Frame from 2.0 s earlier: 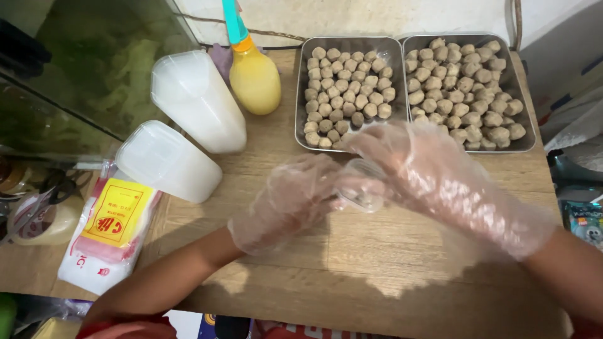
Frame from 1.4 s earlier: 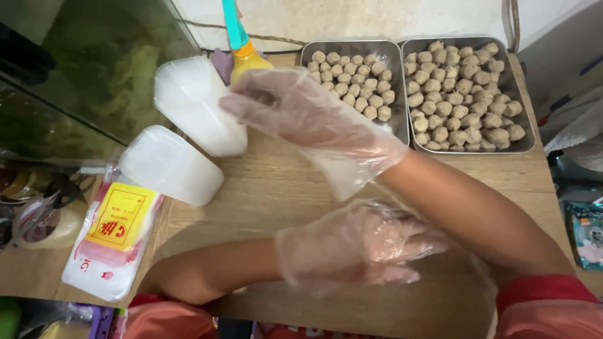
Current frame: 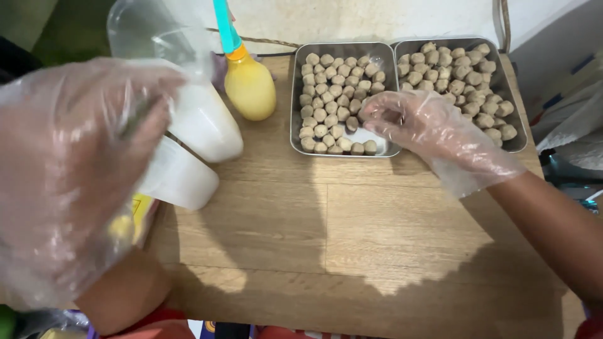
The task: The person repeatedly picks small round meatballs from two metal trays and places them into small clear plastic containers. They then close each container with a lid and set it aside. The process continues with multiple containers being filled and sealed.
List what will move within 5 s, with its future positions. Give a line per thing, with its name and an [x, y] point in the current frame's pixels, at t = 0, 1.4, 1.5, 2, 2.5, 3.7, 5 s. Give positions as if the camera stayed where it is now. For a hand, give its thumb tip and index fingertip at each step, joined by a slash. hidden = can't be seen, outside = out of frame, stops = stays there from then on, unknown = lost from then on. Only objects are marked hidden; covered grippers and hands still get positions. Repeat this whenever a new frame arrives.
small clear plastic container: [158, 42] [345, 187] stops
left hand: [158, 87]/[174, 81] [332, 213]/[337, 209] [333, 212]/[335, 209] [330, 212]/[333, 208] [330, 213]/[334, 208] [327, 211]/[332, 206] [181, 164]/[117, 87]
right hand: [367, 127]/[361, 116] [359, 147]/[363, 136] [361, 147]/[366, 137] [351, 197]/[353, 193] [347, 152]/[350, 142] [343, 144]/[342, 130] [348, 192]/[352, 193]

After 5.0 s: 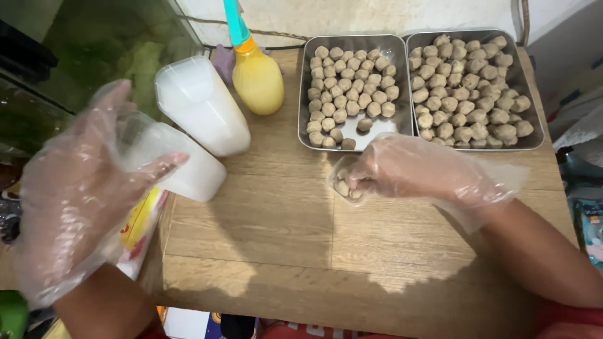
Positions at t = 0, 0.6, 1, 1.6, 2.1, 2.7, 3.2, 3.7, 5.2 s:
small clear plastic container: [351, 181] [351, 181] [346, 179] [352, 185] [364, 186] [370, 194] [388, 198] [456, 265] hidden
clear plastic lid: [141, 141] [342, 169] [344, 169] [352, 180] [364, 182] [370, 190] [389, 195] [456, 262] hidden
small clear plastic container: hidden hidden hidden hidden hidden [181, 84] [181, 84] [181, 84] [159, 41]
left hand: [184, 158]/[121, 80] [348, 205]/[331, 159] [346, 203]/[331, 144] [343, 202]/[353, 175] [357, 209]/[377, 175] [364, 225]/[376, 181] [376, 219]/[395, 186] [428, 286]/[459, 248] [188, 80]/[178, 82]
right hand: [353, 188]/[357, 189] [360, 211]/[356, 133] [369, 211]/[348, 154] [384, 186]/[392, 167] [391, 204]/[408, 162] [388, 223]/[391, 164] [294, 145]/[288, 101] [196, 113]/[205, 109] [388, 123]/[381, 110]

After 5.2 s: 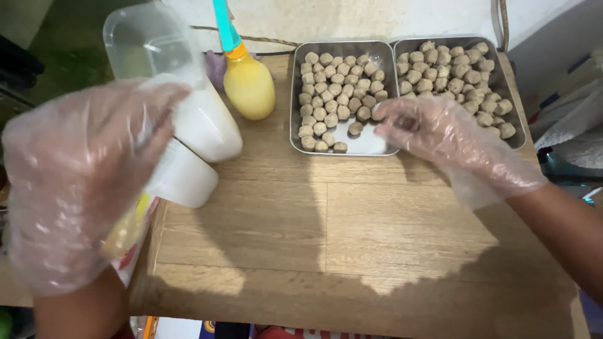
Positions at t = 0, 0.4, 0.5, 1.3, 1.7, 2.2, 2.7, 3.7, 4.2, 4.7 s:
small clear plastic container: [154, 49] [359, 199] [356, 203] [341, 185] [338, 183] [339, 183] [340, 183] [340, 186] [340, 185] [347, 183]
small round meatball: [340, 148] [340, 148] [340, 148] [340, 148] [340, 148] [340, 148] [340, 148] [341, 182] hidden hidden
left hand: [183, 87]/[173, 90] [342, 226]/[351, 225] [345, 227]/[346, 227] [334, 211]/[332, 209] [333, 214]/[332, 209] [336, 211]/[338, 207] [335, 211]/[338, 208] [337, 210]/[341, 206] [331, 215]/[339, 206] [180, 181]/[131, 118]
right hand: [380, 128]/[373, 116] [368, 135]/[372, 117] [365, 135]/[369, 119] [334, 193]/[322, 181] [352, 155]/[337, 148] [350, 144]/[344, 145] [348, 163]/[330, 153] [344, 184]/[331, 180] [357, 178]/[352, 174] [340, 179]/[330, 185]

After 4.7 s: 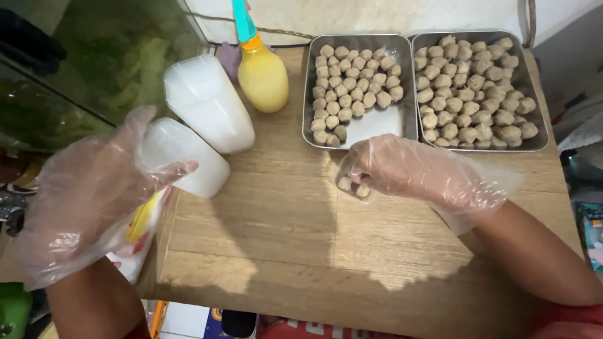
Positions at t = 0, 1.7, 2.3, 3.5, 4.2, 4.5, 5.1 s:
small clear plastic container: [357, 179] [356, 174] [360, 188] [445, 223] hidden hidden hidden
clear plastic lid: [164, 146] [350, 166] [358, 184] [444, 221] hidden hidden hidden
left hand: [191, 170]/[146, 107] [344, 180]/[357, 159] [337, 211]/[345, 158] [398, 204]/[424, 202] [235, 157]/[244, 137] [182, 113]/[180, 89] [167, 109]/[183, 102]
right hand: [350, 174]/[340, 180] [340, 194]/[351, 111] [369, 210]/[349, 174] [250, 125]/[248, 111] [327, 115]/[321, 114] [356, 152]/[347, 145] [368, 174]/[361, 158]

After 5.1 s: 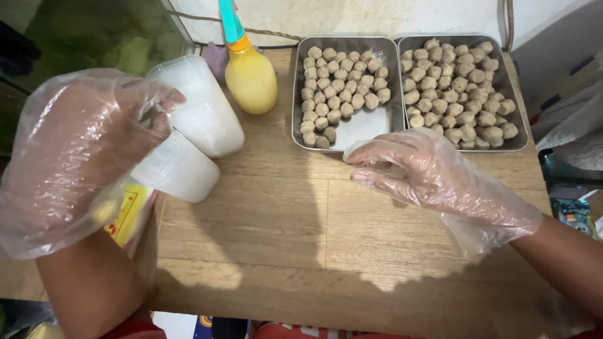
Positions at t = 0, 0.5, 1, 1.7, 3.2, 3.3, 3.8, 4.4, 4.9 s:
small clear plastic container: [181, 85] [242, 86] [363, 211] [362, 211] [365, 211] [363, 211] [355, 191] [355, 188] [354, 186]
left hand: [151, 113]/[168, 105] [197, 129]/[223, 118] [334, 217]/[357, 201] [290, 159]/[317, 143] [333, 216]/[350, 226] [337, 221]/[347, 225] [326, 203]/[347, 206] [333, 209]/[344, 206] [335, 210]/[342, 205]
right hand: [361, 177]/[353, 161] [369, 109]/[364, 90] [326, 62]/[340, 52] [315, 97]/[318, 79] [365, 221]/[347, 224] [368, 217]/[354, 224] [364, 163]/[358, 167] [384, 117]/[377, 119] [402, 143]/[399, 144]

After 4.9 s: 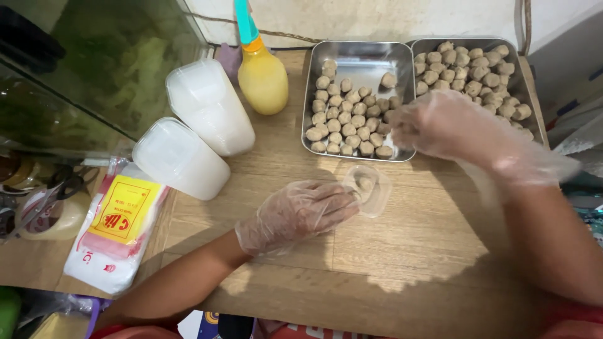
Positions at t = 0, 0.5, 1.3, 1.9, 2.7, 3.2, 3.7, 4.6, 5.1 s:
small clear plastic container: [366, 190] [364, 190] [369, 191] [369, 191] [369, 191] [369, 191] [369, 191] [373, 202] [463, 257]
clear plastic lid: hidden [169, 146] [169, 146] [150, 147] [387, 183] [352, 176] [371, 185] [372, 198] [462, 255]
clear plastic lid: hidden hidden hidden [152, 149] [391, 183] [375, 102] [382, 101] stops
left hand: [346, 214]/[353, 209] [341, 216]/[355, 207] [231, 151]/[170, 99] [187, 169]/[133, 94] [349, 176]/[390, 176] [369, 202]/[364, 145] [372, 212]/[362, 171] [356, 211]/[366, 191] [421, 269]/[450, 244]
right hand: [415, 149]/[411, 149] [378, 155]/[377, 155] [376, 219]/[368, 202] [384, 238]/[393, 213] [357, 143]/[347, 148] [369, 140]/[365, 82] [375, 214]/[367, 158] [374, 204]/[370, 182] [254, 75]/[255, 93]

